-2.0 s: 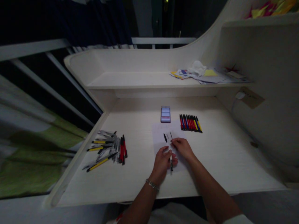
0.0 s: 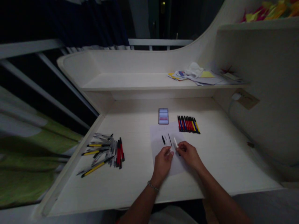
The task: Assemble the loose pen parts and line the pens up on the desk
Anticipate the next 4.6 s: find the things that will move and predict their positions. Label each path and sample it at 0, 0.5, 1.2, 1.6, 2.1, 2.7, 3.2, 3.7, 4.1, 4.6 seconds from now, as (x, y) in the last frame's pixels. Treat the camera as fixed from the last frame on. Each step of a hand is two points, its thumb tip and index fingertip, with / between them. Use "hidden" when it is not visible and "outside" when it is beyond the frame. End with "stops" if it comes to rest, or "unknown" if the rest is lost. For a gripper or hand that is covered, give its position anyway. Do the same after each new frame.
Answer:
white pen barrel: (168, 152) (166, 160) (165, 159) (164, 160) (163, 155) (164, 154) (167, 155) (166, 156) stops
left hand: (173, 153)/(172, 149) (169, 161)/(171, 156) (166, 161)/(169, 157) (167, 159)/(169, 156) (166, 152)/(166, 153) (168, 153)/(167, 153) (172, 156)/(173, 153) (171, 157)/(172, 154) (169, 157)/(170, 155) (169, 157)/(169, 156)
right hand: (176, 149)/(176, 149) (175, 143)/(176, 143) (177, 144)/(178, 142) (177, 144)/(178, 145) (172, 145)/(171, 145) (174, 141)/(172, 141) (172, 146)/(170, 145) (170, 150)/(169, 149) (171, 143)/(170, 143) (174, 142)/(172, 140)

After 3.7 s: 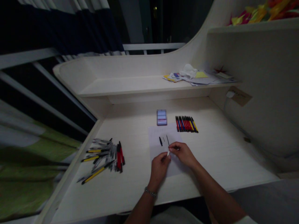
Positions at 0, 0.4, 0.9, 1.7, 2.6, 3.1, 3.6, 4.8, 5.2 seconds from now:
thin ink refill: (168, 141) (168, 140) (169, 139) (170, 141) (168, 146) (168, 146) (163, 145) (168, 145) (168, 146)
left hand: (171, 157)/(172, 154) (169, 157)/(170, 155) (168, 157)/(169, 156) (170, 158)/(171, 156) (169, 157)/(170, 156) (169, 158)/(169, 157) (166, 158)/(167, 157) (170, 158)/(171, 157) (170, 158)/(171, 157)
right hand: (169, 150)/(168, 149) (170, 143)/(169, 143) (173, 142)/(172, 140) (170, 141)/(170, 141) (167, 148)/(168, 150) (167, 149)/(167, 148) (166, 140)/(166, 139) (169, 137)/(169, 135) (170, 136)/(169, 135)

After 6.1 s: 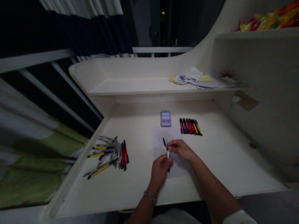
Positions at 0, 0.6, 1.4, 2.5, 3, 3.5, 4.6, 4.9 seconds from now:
white pen barrel: (168, 159) (166, 160) (170, 160) (172, 164) stops
black pen grip tip: (164, 142) (168, 138) (173, 136) (173, 148) (174, 148) (172, 149) stops
left hand: (171, 159)/(172, 158) (169, 158)/(169, 157) (174, 160)/(173, 158) (175, 160)/(177, 160) (178, 161)/(177, 162) (177, 160)/(176, 162) (176, 161)/(175, 162) (177, 161)/(175, 164)
right hand: (167, 147)/(166, 147) (167, 138)/(167, 135) (173, 135)/(174, 129) (173, 142)/(173, 141) (171, 144)/(173, 147) (170, 143)/(170, 145) (170, 145)/(169, 147) (170, 145)/(169, 148)

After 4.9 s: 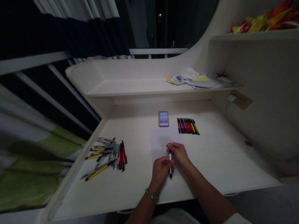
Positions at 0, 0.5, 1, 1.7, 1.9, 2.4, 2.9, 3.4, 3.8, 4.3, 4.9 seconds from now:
white pen barrel: (171, 164) (166, 152) (182, 141) (186, 142) (186, 141) (172, 132) (171, 133) (169, 134) (174, 131) (186, 138) (183, 140)
black pen grip tip: (170, 149) (157, 142) (173, 145) (180, 151) (180, 150) (163, 133) (163, 134) (162, 135) (165, 135) (180, 146) (175, 148)
left hand: (174, 161)/(174, 164) (168, 150)/(168, 150) (174, 158)/(173, 154) (162, 152)/(164, 148) (162, 151)/(164, 147) (162, 152)/(164, 148) (162, 152)/(163, 147) (162, 152)/(164, 148) (162, 152)/(163, 148) (162, 152)/(164, 148) (176, 152)/(174, 150)
right hand: (168, 144)/(167, 147) (175, 147)/(172, 146) (191, 134)/(187, 136) (191, 131)/(188, 134) (190, 129)/(185, 132) (176, 127)/(171, 132) (163, 133)/(163, 134) (163, 135)/(163, 136) (168, 128)/(166, 133) (192, 129)/(185, 138) (189, 132)/(186, 134)

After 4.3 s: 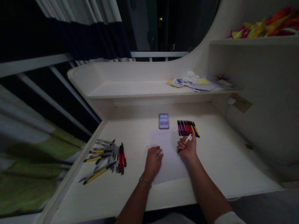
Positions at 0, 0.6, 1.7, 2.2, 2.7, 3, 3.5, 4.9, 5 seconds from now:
white pen barrel: (186, 141) (184, 143) (201, 131) (198, 130) stops
black pen grip tip: (180, 149) (175, 151) (198, 125) (195, 124) stops
red pen barrel: (124, 157) (124, 157) (124, 157) (124, 157) (124, 157) (124, 157) (123, 155) (168, 153) (168, 153)
black pen grip tip: (122, 146) (122, 146) (122, 146) (122, 146) (122, 146) (122, 146) (122, 147) (167, 143) (167, 143)
left hand: (162, 155)/(163, 151) (176, 155)/(175, 153) (174, 158)/(175, 156) (173, 159)/(175, 156) (172, 161)/(174, 158) (139, 156)/(140, 155) (125, 155)/(123, 159) (169, 152)/(166, 155) (168, 151)/(166, 156)
right hand: (192, 132)/(185, 141) (190, 135)/(186, 137) (204, 135)/(203, 135) (200, 133)/(199, 133) (178, 149)/(176, 146) (175, 153)/(173, 150) stops

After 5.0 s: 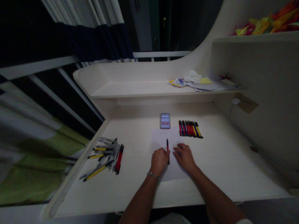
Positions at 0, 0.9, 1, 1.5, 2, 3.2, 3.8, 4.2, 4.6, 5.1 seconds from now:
red pen barrel: (168, 152) (171, 153) (172, 154) (170, 159) (170, 163) (169, 165) (169, 165) (168, 166) (162, 171) (162, 168)
black pen grip tip: (167, 142) (166, 142) (168, 141) (169, 145) (170, 146) (170, 148) (169, 147) (169, 145) (165, 141) (162, 146)
left hand: (168, 151)/(166, 156) (164, 155)/(165, 158) (165, 155)/(166, 158) (173, 154)/(172, 156) (173, 155)/(174, 159) (173, 157)/(172, 154) (173, 157)/(171, 153) (172, 157)/(171, 154) (166, 162)/(165, 159) (165, 159)/(164, 156)
right hand: (175, 153)/(173, 149) (165, 143)/(170, 142) (167, 142)/(169, 143) (169, 142)/(167, 144) (171, 141)/(168, 144) (169, 145)/(169, 147) (169, 145)/(169, 146) (168, 142)/(169, 144) (163, 139)/(165, 139) (163, 144)/(163, 149)

